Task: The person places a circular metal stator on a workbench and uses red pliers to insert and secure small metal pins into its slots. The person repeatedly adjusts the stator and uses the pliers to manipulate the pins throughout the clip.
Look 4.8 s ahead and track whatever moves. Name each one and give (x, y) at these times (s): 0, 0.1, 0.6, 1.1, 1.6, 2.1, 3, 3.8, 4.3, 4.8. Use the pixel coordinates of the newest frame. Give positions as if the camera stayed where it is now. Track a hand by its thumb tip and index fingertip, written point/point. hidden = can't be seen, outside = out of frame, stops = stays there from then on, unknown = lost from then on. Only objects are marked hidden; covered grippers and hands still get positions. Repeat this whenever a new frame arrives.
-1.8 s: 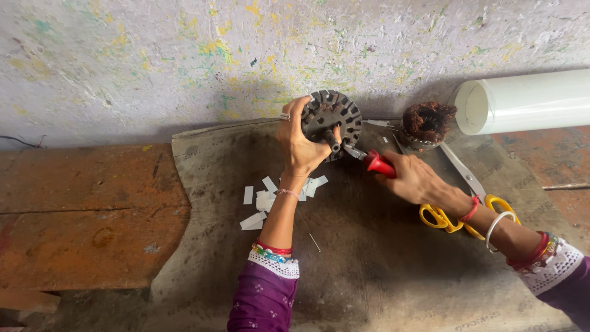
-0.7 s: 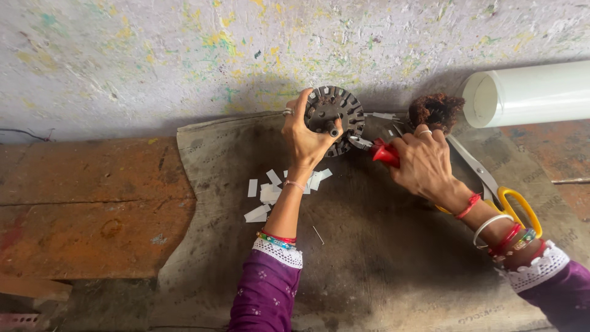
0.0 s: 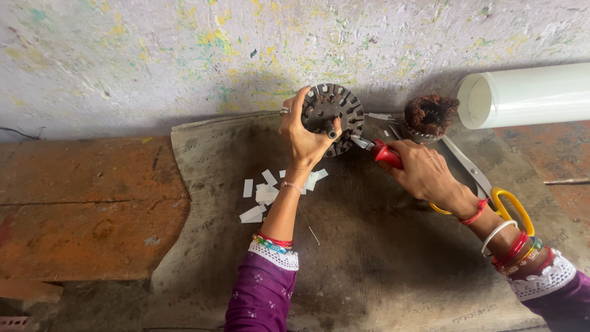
round slotted metal stator: (331, 116) (332, 117) (335, 116) (336, 116) (334, 115) (335, 114) (342, 117) (337, 126) (328, 130) (327, 130)
left hand: (336, 118)/(310, 87) (337, 118)/(311, 87) (339, 119)/(313, 88) (341, 119)/(315, 89) (339, 118)/(313, 88) (339, 117)/(313, 86) (345, 122)/(322, 88) (341, 126)/(320, 98) (337, 128)/(309, 103) (337, 126)/(315, 104)
right hand: (388, 168)/(388, 145) (388, 169)/(390, 146) (386, 168)/(393, 148) (387, 170)/(391, 150) (388, 167)/(393, 150) (387, 168)/(395, 149) (393, 175)/(397, 166) (391, 175)/(407, 173) (391, 163)/(399, 153) (382, 153)/(389, 146)

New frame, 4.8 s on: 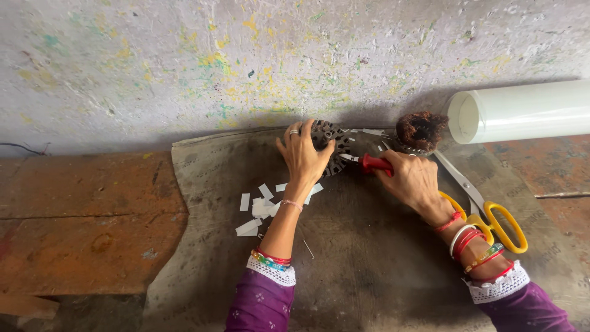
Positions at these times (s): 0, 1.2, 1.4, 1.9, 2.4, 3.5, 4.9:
red-handled pliers: (371, 163) (372, 170) (376, 165) (370, 181) (371, 205) (385, 155) (372, 162)
left hand: (332, 143)/(311, 121) (332, 147)/(309, 116) (330, 157)/(309, 116) (343, 163)/(309, 121) (338, 157)/(312, 122) (331, 142)/(303, 128) (327, 138)/(293, 119)
right hand: (376, 169)/(383, 162) (376, 180)/(385, 173) (384, 175)/(391, 169) (389, 185)/(390, 178) (379, 218)/(379, 185) (385, 169)/(392, 162) (382, 179)/(383, 150)

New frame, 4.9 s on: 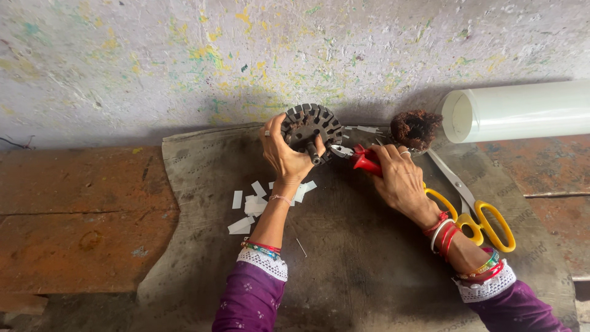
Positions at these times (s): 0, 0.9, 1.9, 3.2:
left hand: (318, 134)/(283, 114) (320, 140)/(291, 120) (317, 141)/(290, 115) (323, 139)/(301, 110)
right hand: (373, 176)/(374, 147) (373, 178)/(375, 153) (370, 179)/(371, 165) (378, 178)/(374, 148)

